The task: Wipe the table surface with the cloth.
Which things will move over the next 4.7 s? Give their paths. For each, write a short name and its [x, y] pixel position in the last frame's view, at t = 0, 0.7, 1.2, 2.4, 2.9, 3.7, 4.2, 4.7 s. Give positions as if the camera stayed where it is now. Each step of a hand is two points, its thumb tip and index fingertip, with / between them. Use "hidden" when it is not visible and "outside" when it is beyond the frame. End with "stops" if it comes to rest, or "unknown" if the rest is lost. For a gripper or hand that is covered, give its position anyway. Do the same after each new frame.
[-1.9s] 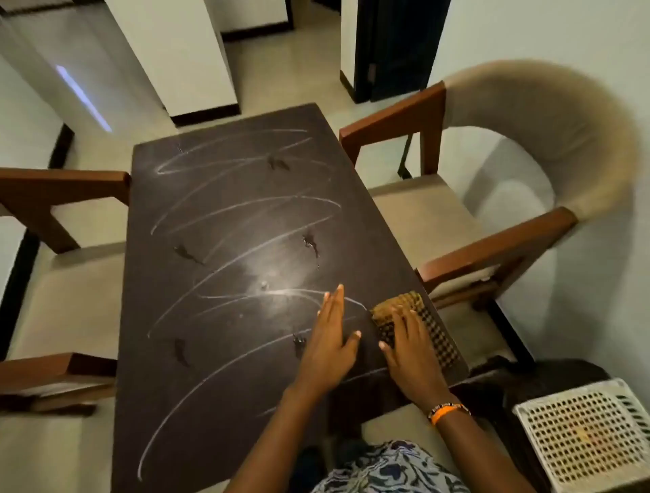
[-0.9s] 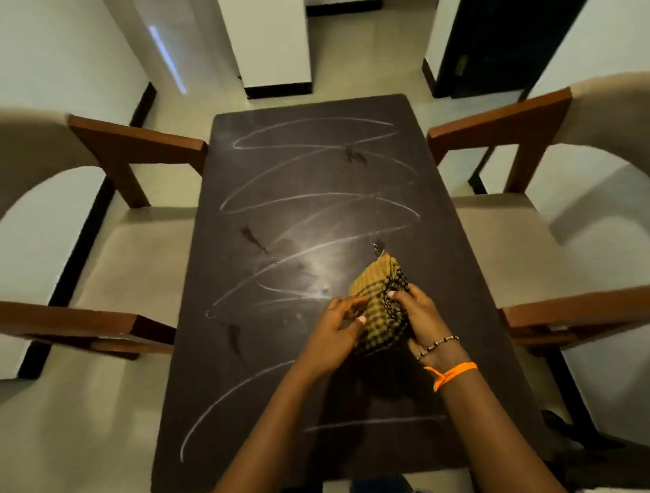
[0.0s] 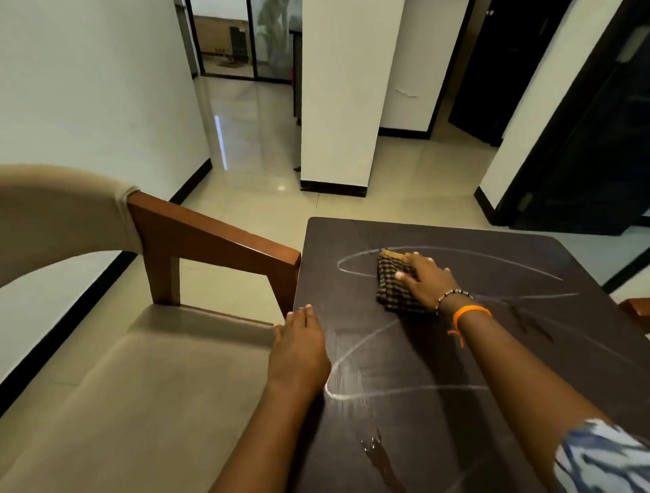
yellow and black checked cloth: [396, 281] [330, 252] [374, 231] [368, 255] [320, 267] [322, 270] [558, 284] [420, 257]
left hand: [319, 339]/[307, 295] [336, 307]/[305, 274] [340, 311]/[310, 283] [340, 321]/[301, 278] [333, 334]/[302, 290] [335, 332]/[306, 288] [463, 345]/[433, 293] [459, 344]/[437, 291]
right hand: [397, 273]/[406, 256] [325, 266]/[327, 239] [350, 240]/[366, 223] [371, 273]/[367, 247] [306, 286]/[308, 256] [316, 291]/[315, 261] [555, 303]/[556, 275] [411, 273]/[403, 249]

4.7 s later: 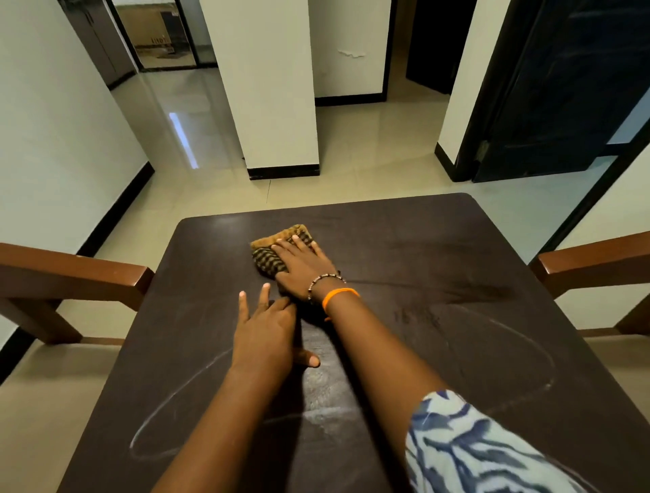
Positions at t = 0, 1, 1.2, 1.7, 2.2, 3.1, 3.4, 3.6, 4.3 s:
yellow and black checked cloth: [281, 250] [351, 208] [458, 199] [312, 256] [496, 255] [424, 288] [422, 304] [527, 296] [323, 325]
left hand: [320, 352]/[302, 288] [354, 331]/[325, 267] [354, 331]/[324, 267] [357, 334]/[309, 273] [359, 383]/[322, 309] [361, 380]/[328, 308] [358, 380]/[326, 305] [357, 380]/[324, 305] [163, 432]/[134, 367]
right hand: [279, 269]/[274, 241] [352, 216]/[341, 197] [450, 205]/[454, 192] [312, 277]/[304, 246] [482, 269]/[492, 243] [409, 313]/[419, 271] [428, 333]/[421, 286] [527, 321]/[534, 282] [330, 365]/[325, 309]

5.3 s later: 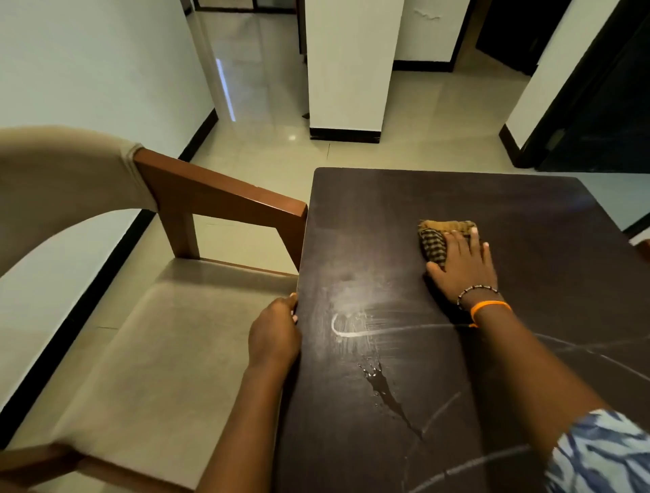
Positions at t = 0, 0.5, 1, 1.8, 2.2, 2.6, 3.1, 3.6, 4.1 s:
yellow and black checked cloth: [445, 242] [305, 261] [453, 268] [421, 292] [326, 246] [333, 218] [398, 282] [315, 312] [472, 324]
left hand: [300, 305]/[302, 296] [286, 315]/[292, 314] [295, 327]/[296, 316] [288, 345]/[291, 327] [298, 338]/[294, 333] [297, 339]/[291, 336] [331, 403]/[292, 326] [330, 409]/[280, 335] [330, 439]/[278, 367]
right hand: [431, 262]/[450, 232] [280, 284]/[279, 254] [440, 286]/[463, 263] [397, 305]/[410, 272] [312, 258]/[310, 231] [318, 229]/[318, 205] [390, 305]/[389, 271] [293, 337]/[294, 297] [446, 334]/[463, 301]

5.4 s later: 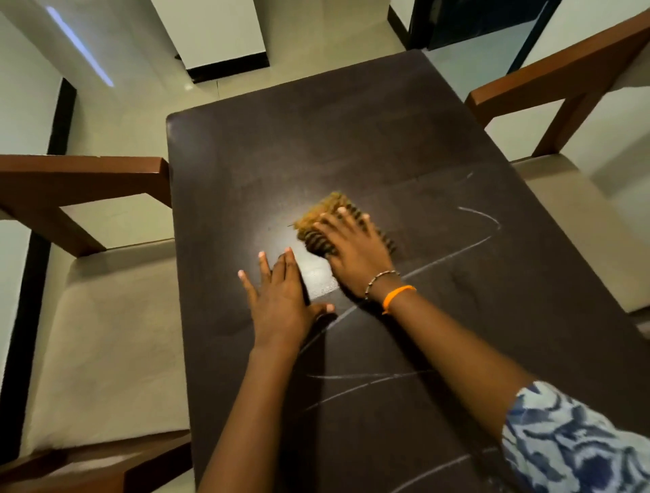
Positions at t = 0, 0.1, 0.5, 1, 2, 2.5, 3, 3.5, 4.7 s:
yellow and black checked cloth: [332, 225] [401, 200] [439, 186] [449, 155] [438, 111] [397, 146] [381, 194] [502, 182] [434, 258]
left hand: [333, 296]/[285, 240] [355, 285]/[307, 228] [370, 286]/[325, 225] [379, 264]/[326, 212] [401, 267]/[358, 211] [402, 270]/[357, 214] [401, 270]/[359, 216] [402, 271]/[359, 217] [420, 323]/[373, 254]
right hand: [328, 252]/[316, 222] [395, 226]/[388, 195] [416, 200]/[428, 169] [441, 174]/[442, 144] [417, 122]/[424, 100] [393, 167]/[385, 139] [370, 217]/[365, 183] [481, 199]/[490, 166] [438, 300]/[425, 263]

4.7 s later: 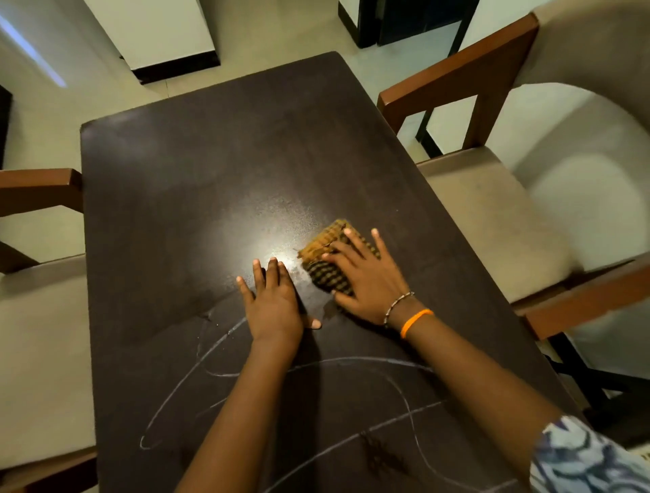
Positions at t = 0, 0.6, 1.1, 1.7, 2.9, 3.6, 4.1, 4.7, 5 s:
yellow and black checked cloth: [335, 254] [272, 280] [306, 251] [174, 362] [219, 255] [226, 207] [91, 304] [185, 337] [222, 269]
left hand: [321, 317]/[277, 254] [229, 339]/[184, 293] [109, 397]/[91, 366] [84, 424]/[89, 376] [98, 394]/[90, 373] [103, 400]/[100, 370] [99, 395]/[92, 373] [96, 492]/[100, 464] [105, 483]/[109, 459]
right hand: [336, 294]/[330, 259] [253, 319]/[259, 270] [299, 280]/[300, 240] [175, 411]/[167, 356] [199, 280]/[205, 235] [207, 226]/[215, 192] [84, 336]/[67, 301] [188, 374]/[180, 324] [206, 296]/[209, 253]

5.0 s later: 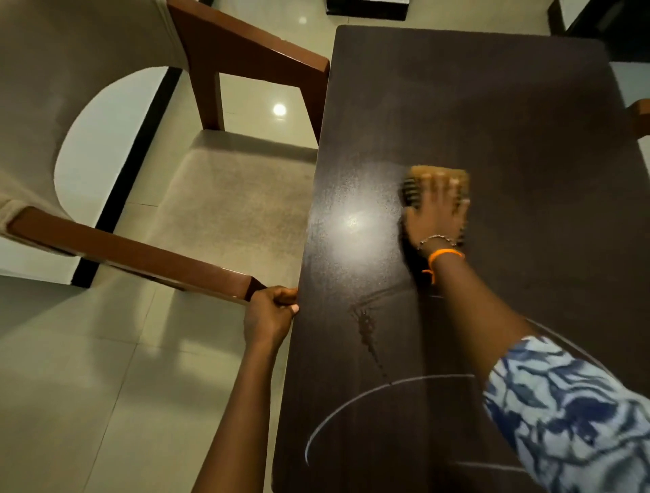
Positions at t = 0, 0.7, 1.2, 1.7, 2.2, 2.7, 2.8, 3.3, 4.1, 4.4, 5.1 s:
yellow and black checked cloth: [435, 193] [438, 168] [339, 213] [391, 248] [436, 280] [307, 324] [335, 317] [382, 320] [411, 351] [392, 367] [446, 345]
left hand: [296, 306]/[298, 292] [296, 306]/[299, 293] [293, 307]/[295, 298] [294, 307]/[295, 301] [291, 342]/[290, 317] [275, 362]/[282, 341] [279, 377]/[286, 350] [283, 382]/[289, 353] [274, 404]/[284, 377] [325, 395]/[328, 351] [423, 341]/[439, 306]
right hand: [408, 210]/[428, 175] [420, 180]/[440, 153] [333, 238]/[333, 201] [363, 274]/[386, 234] [423, 308]/[434, 262] [293, 366]/[291, 313] [333, 359]/[328, 305] [353, 347]/[374, 302] [377, 376]/[405, 332] [385, 417]/[381, 355] [400, 380]/[408, 335]

